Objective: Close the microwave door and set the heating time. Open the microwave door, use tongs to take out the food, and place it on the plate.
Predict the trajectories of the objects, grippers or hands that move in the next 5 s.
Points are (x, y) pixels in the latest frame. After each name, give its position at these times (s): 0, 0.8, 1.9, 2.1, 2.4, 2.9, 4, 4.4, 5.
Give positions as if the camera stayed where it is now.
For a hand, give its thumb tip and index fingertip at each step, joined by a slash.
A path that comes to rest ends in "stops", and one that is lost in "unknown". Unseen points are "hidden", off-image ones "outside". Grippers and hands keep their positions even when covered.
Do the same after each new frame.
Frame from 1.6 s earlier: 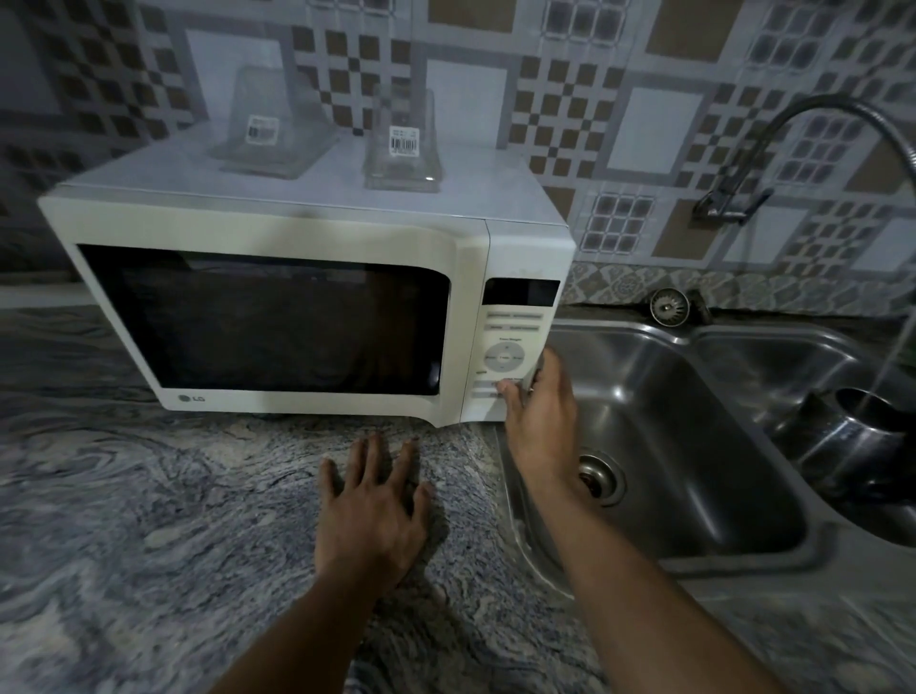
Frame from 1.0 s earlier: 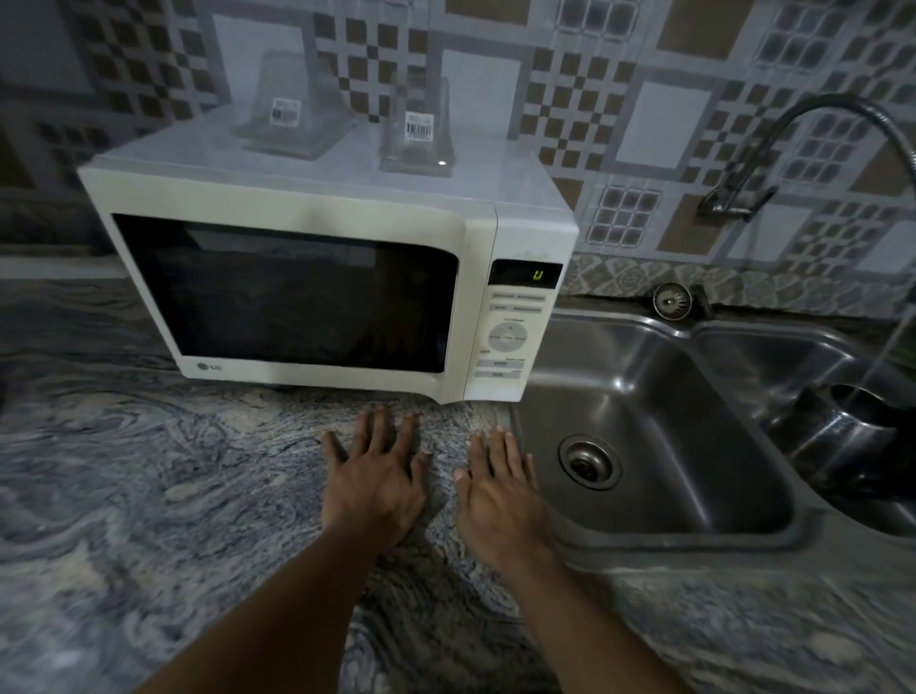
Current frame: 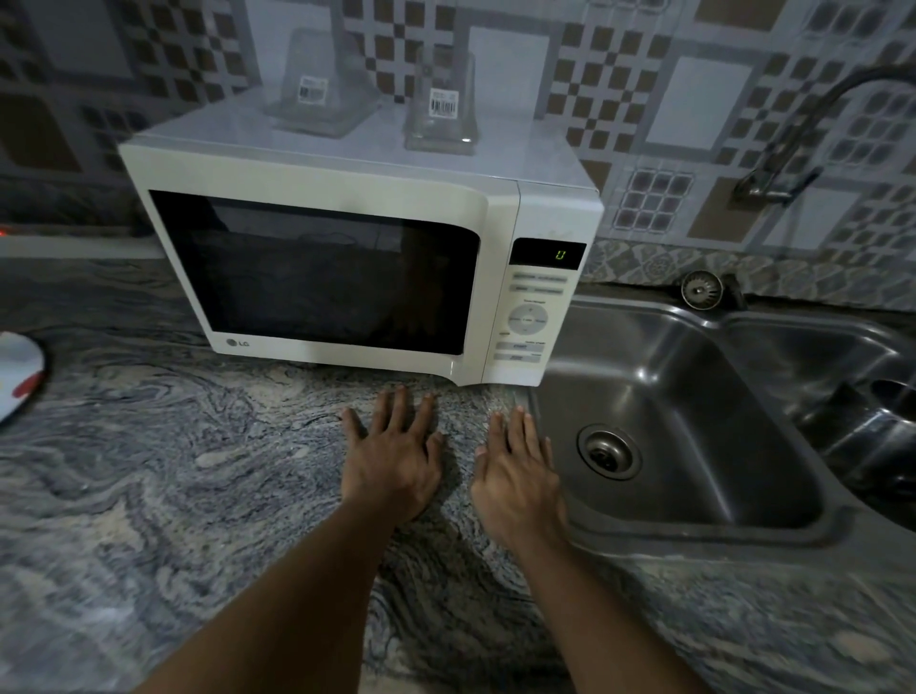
left hand: (438, 429)/(428, 385) (441, 429)/(431, 387) (458, 430)/(440, 386) (458, 431)/(440, 385) (458, 431)/(440, 385) (459, 379)/(446, 358) (485, 268)/(490, 290) (487, 276)/(490, 298) (465, 188)/(459, 157)
right hand: (483, 444)/(501, 405) (476, 445)/(496, 405) (518, 378)/(571, 349) (516, 355)/(540, 343) (520, 355)/(542, 350) (542, 268)/(600, 206) (568, 208)/(551, 176) (581, 203)/(554, 174) (597, 226)/(552, 185)

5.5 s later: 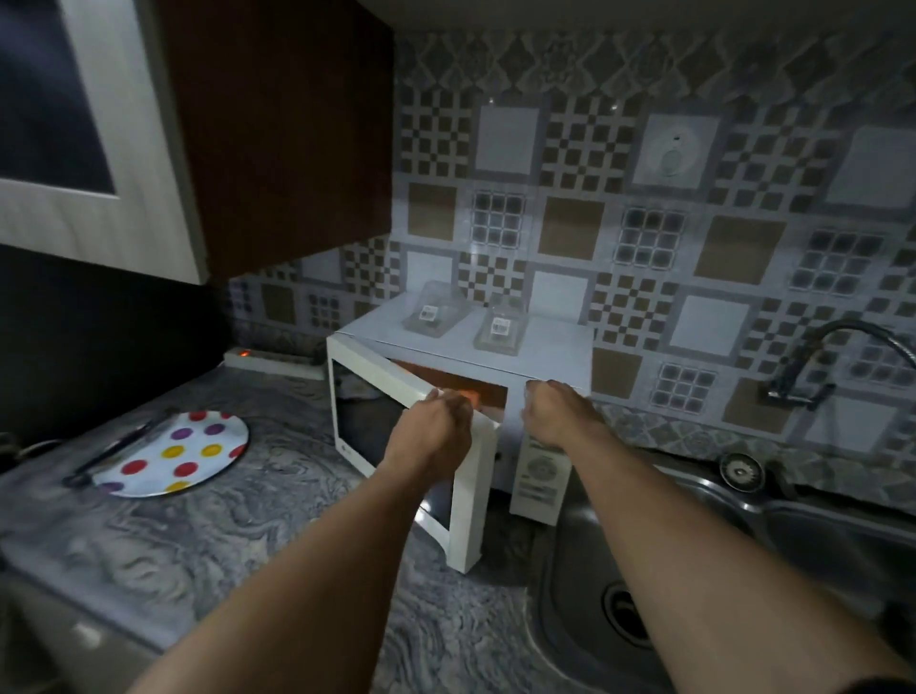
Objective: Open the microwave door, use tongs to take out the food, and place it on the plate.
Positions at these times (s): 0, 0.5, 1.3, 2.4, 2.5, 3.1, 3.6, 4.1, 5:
white microwave door with dark window: (386, 436) (343, 478) (267, 453) (248, 444) stops
left hand: (465, 403)/(470, 412) (360, 411)/(358, 423) (231, 422)/(193, 403) (71, 366)/(80, 366) (30, 371)/(39, 366) outside (33, 378)/(50, 367) (88, 416)/(105, 406) (117, 436)/(113, 428)
right hand: (535, 411)/(531, 402) (374, 372)/(367, 361) (272, 389)/(268, 364) (177, 353)/(205, 351) (157, 355)/(190, 354) (89, 347)/(138, 330) (115, 363)/(156, 338) (156, 435)/(190, 412) (198, 466)/(221, 462)

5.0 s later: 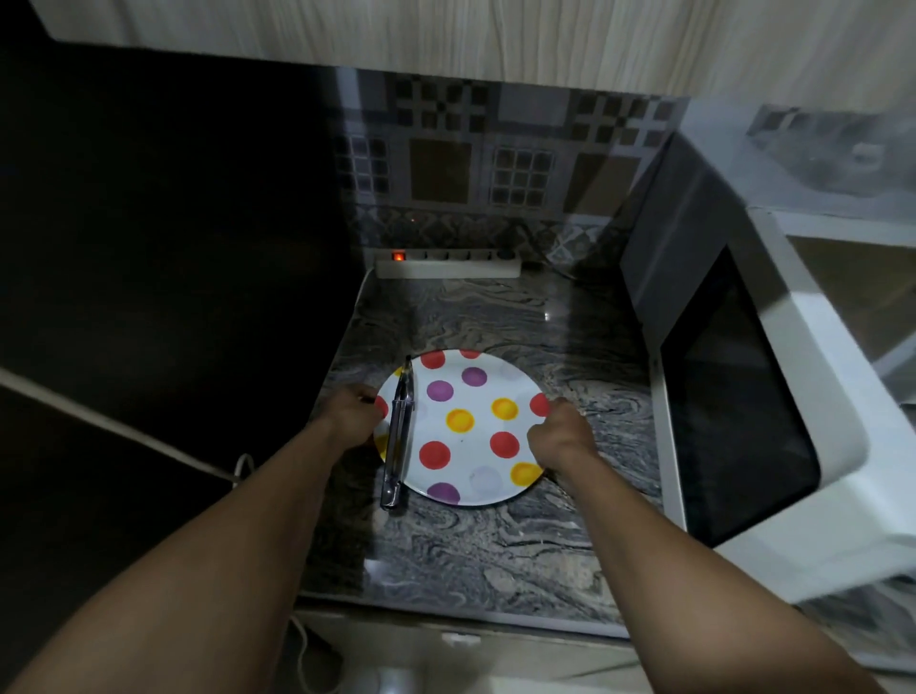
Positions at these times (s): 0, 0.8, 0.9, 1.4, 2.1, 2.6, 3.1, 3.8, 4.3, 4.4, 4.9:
white polka-dot plate: (462, 426) (465, 494) (471, 533) outside hidden outside outside (862, 471) (837, 466) stops
metal tongs: (399, 432) (399, 432) (399, 432) (399, 432) (399, 432) (399, 432) (399, 432) (399, 432) (399, 432) (399, 432) (664, 450)
left hand: (381, 414)/(385, 407) (312, 488)/(350, 458) (307, 524)/(345, 488) outside unknown
right hand: (538, 431)/(544, 417) (586, 493)/(556, 464) (607, 526)/(567, 498) outside unknown

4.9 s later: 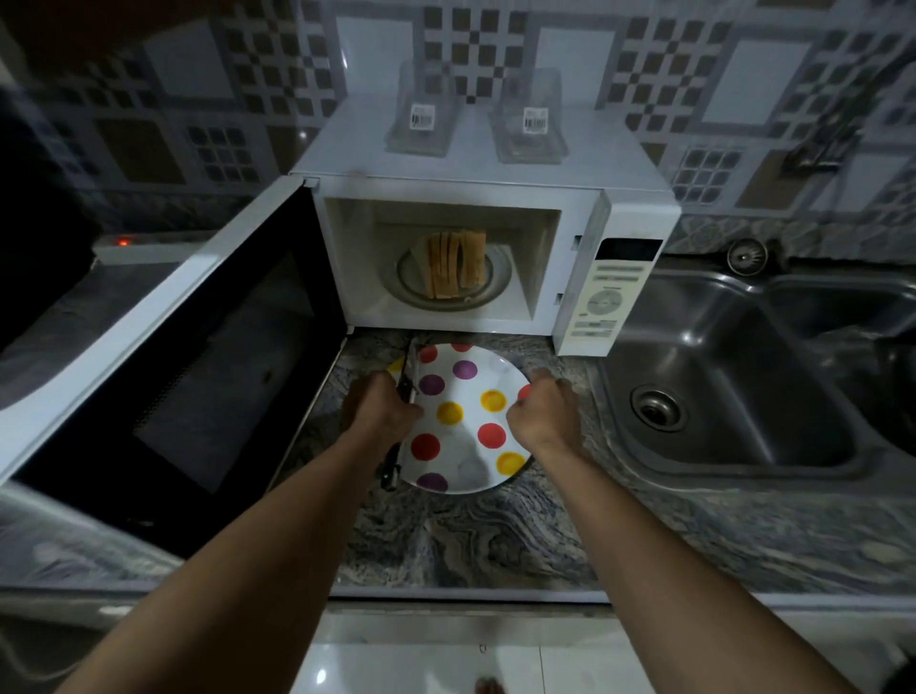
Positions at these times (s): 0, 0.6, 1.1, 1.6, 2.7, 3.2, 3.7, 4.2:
metal tongs: (402, 415) (459, 299) (471, 289) (490, 298) (481, 285) (494, 279) (509, 337) (494, 411)
sliced bread sandwich: (472, 262) (472, 262) (472, 262) (472, 262) (474, 255) (486, 250) (500, 309) (478, 387)
left hand: (422, 409)/(401, 402) (474, 279)/(472, 289) (485, 275)/(486, 270) (381, 384)/(377, 362) (376, 397)/(376, 372) (388, 413)/(377, 387) (394, 416)/(370, 384) (405, 423)/(368, 390)
right hand: (523, 404)/(532, 384) (460, 375)/(444, 362) (454, 322)/(448, 320) (483, 317)/(494, 333) (481, 293)/(477, 299) (498, 298)/(496, 302) (511, 372)/(520, 381) (498, 453)/(513, 452)

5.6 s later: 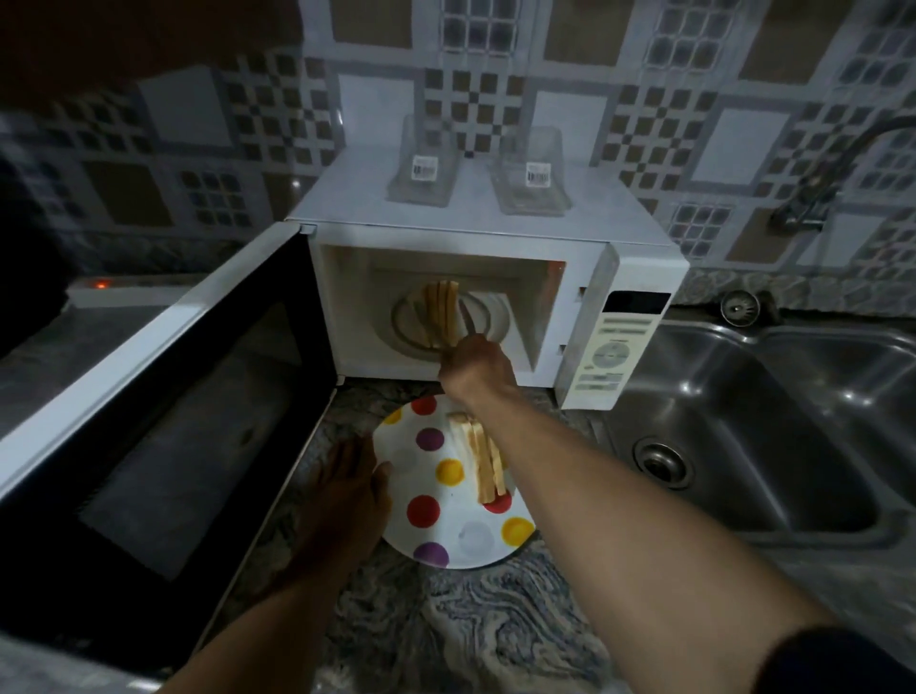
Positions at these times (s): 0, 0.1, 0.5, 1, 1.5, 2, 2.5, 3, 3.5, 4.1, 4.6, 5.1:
metal tongs: (455, 332) (453, 328) (444, 323) (448, 349) (447, 462) (462, 520) (461, 509) (450, 466) (457, 424) (483, 401) (498, 423) (471, 435)
sliced bread sandwich: (441, 310) (443, 309) (439, 305) (444, 319) (440, 409) (449, 464) stops
left hand: (378, 476)/(362, 458) (377, 482)/(363, 464) (376, 468)/(363, 449) (376, 470)/(361, 445) (370, 496)/(352, 460) (374, 500)/(350, 467) (373, 511)/(356, 477) (389, 450)/(398, 473) (460, 407)/(463, 411) (482, 377)/(481, 373) (500, 388)/(496, 391) (483, 446)/(487, 410)
right hand: (449, 359)/(453, 361) (444, 355)/(449, 358) (456, 353)/(451, 341) (457, 375)/(466, 377) (463, 479)/(485, 478) (467, 544)/(498, 517) (461, 538)/(498, 508) (456, 501)/(489, 471) (475, 470)/(460, 462) (494, 511)/(488, 490) (498, 465)/(517, 460) (484, 467)/(481, 415)

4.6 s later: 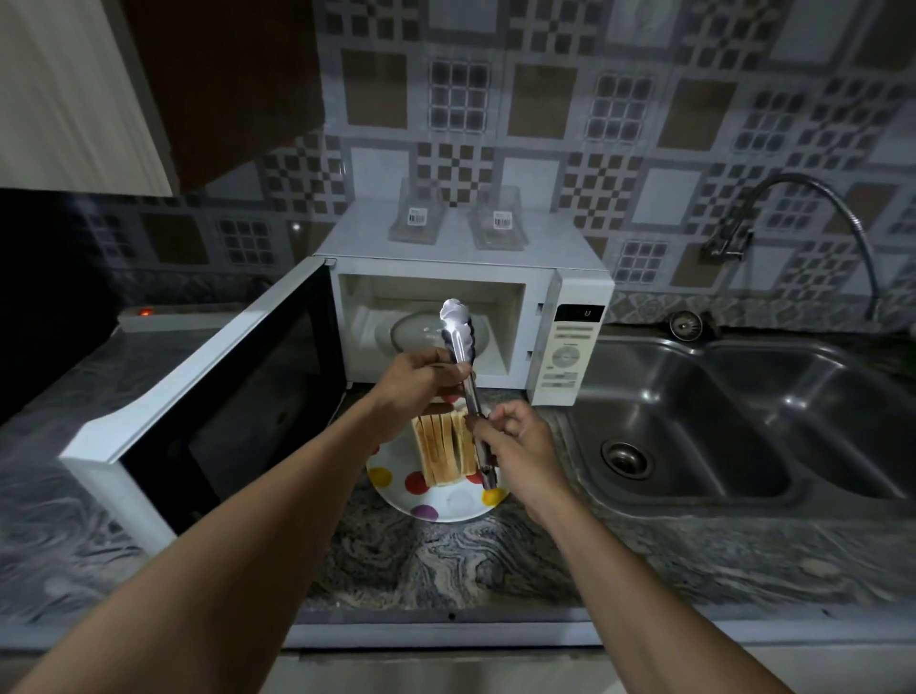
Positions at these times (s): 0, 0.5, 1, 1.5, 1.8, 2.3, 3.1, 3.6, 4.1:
metal tongs: (469, 389) (451, 399) (408, 423) (396, 464) stops
left hand: (471, 367)/(469, 372) (460, 411)/(464, 387) (423, 411)/(424, 393) (403, 456)/(401, 454) (416, 450)/(403, 448) (379, 448)/(375, 446) (384, 452)/(383, 442) (387, 452)/(381, 432) (384, 451)/(377, 416)
right hand: (471, 424)/(485, 420) (461, 425)/(459, 390) (501, 444)/(504, 426) (507, 465)/(506, 438) (509, 465)/(504, 438) (495, 456)/(498, 428) (493, 464)/(498, 446) (499, 467)/(500, 439) (505, 461)/(504, 419)

